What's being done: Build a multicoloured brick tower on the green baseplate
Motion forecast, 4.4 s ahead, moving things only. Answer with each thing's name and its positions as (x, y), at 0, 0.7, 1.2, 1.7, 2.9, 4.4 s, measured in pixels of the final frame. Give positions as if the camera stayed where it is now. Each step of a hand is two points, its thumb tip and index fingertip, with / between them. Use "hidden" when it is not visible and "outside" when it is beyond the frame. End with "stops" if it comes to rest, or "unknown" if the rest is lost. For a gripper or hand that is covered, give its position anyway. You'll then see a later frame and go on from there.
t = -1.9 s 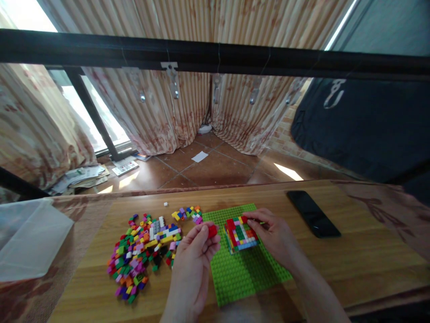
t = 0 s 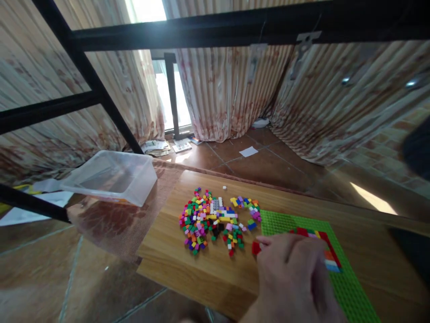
red brick: hidden (231, 251) hidden hidden hidden (249, 227)

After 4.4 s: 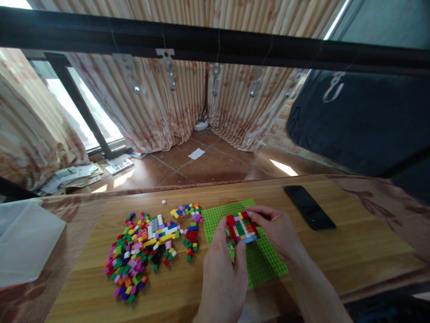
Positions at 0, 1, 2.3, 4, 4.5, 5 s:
small green brick: hidden hidden hidden (182, 245) (182, 242) (212, 225)
left hand: (240, 241)/(230, 222) (238, 244)/(225, 219) (252, 261)/(269, 251) unknown
right hand: (247, 212)/(244, 210) (258, 204)/(251, 204) (193, 248)/(191, 243) (195, 244)/(191, 245) (187, 246)/(184, 242) (214, 228)/(214, 224)

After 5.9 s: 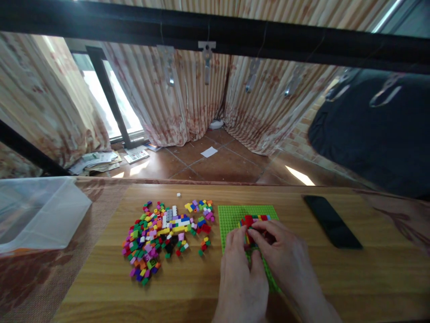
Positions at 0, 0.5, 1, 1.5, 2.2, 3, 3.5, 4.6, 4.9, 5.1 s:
left hand: (253, 251)/(255, 230) (251, 250)/(251, 229) (253, 253)/(253, 230) (256, 256)/(251, 227) (258, 259)/(247, 227) (262, 264)/(246, 229) (265, 274)/(246, 232) (238, 243)/(238, 227) (221, 241)/(228, 233) (197, 234)/(204, 226)
right hand: (251, 228)/(249, 229) (250, 227)/(254, 237) (259, 223)/(258, 230) (253, 220)/(258, 210) (251, 221)/(254, 211) (250, 222)/(252, 214) (250, 223)/(253, 216) unknown

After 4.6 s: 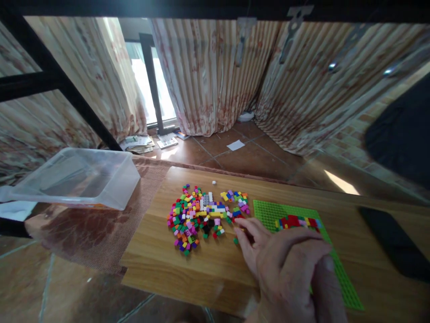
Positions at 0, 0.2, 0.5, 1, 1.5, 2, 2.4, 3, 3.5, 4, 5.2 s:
small green brick: (229, 222) hidden hidden hidden hidden (288, 227) (291, 228) (295, 228) (298, 229) (300, 229) (295, 228)
left hand: (294, 238)/(293, 222) (282, 232)/(289, 225) (256, 220)/(264, 213) (258, 217)/(264, 211) (288, 226)/(281, 221) (302, 233)/(294, 228) (303, 227)/(295, 228) (299, 226)/(296, 228) (295, 230)/(299, 232) (294, 228)/(300, 234) (237, 202)/(234, 204)

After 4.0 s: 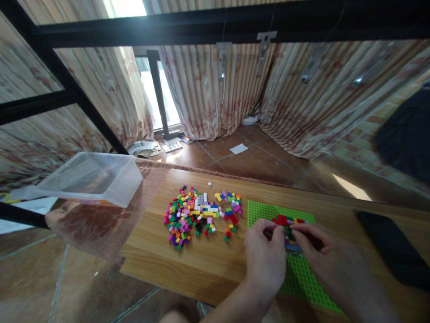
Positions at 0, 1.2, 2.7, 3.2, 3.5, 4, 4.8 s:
small magenta brick: (237, 209) (237, 209) (236, 209) (285, 215) (316, 219) (322, 226) hidden
left hand: (279, 227)/(285, 234) (221, 200)/(220, 203) (220, 199)/(218, 202) (256, 215)/(253, 216) (285, 227)/(280, 228) (285, 226)/(281, 225) (279, 230)/(281, 225)
right hand: (295, 231)/(290, 230) (231, 221)/(229, 216) (236, 213)/(232, 205) (279, 219)/(273, 219) (312, 225)/(305, 217) (327, 230)/(314, 229) (295, 231)/(287, 230)

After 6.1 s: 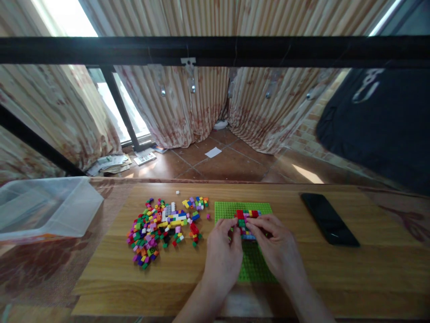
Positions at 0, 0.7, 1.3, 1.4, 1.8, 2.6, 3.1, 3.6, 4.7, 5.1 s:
left hand: (236, 228)/(243, 225) (203, 220)/(211, 219) (225, 268)/(235, 263) (227, 301)/(239, 298) outside (114, 317)/outside outside (245, 265)/(256, 269) (236, 257)/(244, 255) (236, 259)/(246, 255)
right hand: (250, 223)/(244, 223) (284, 210)/(283, 209) (259, 222)/(257, 219) (233, 244)/(229, 239) (204, 256)/(201, 251) (208, 221)/(203, 217) (205, 232)/(200, 227) (208, 216)/(204, 213) (177, 237)/(173, 232) (154, 252)/(149, 244)

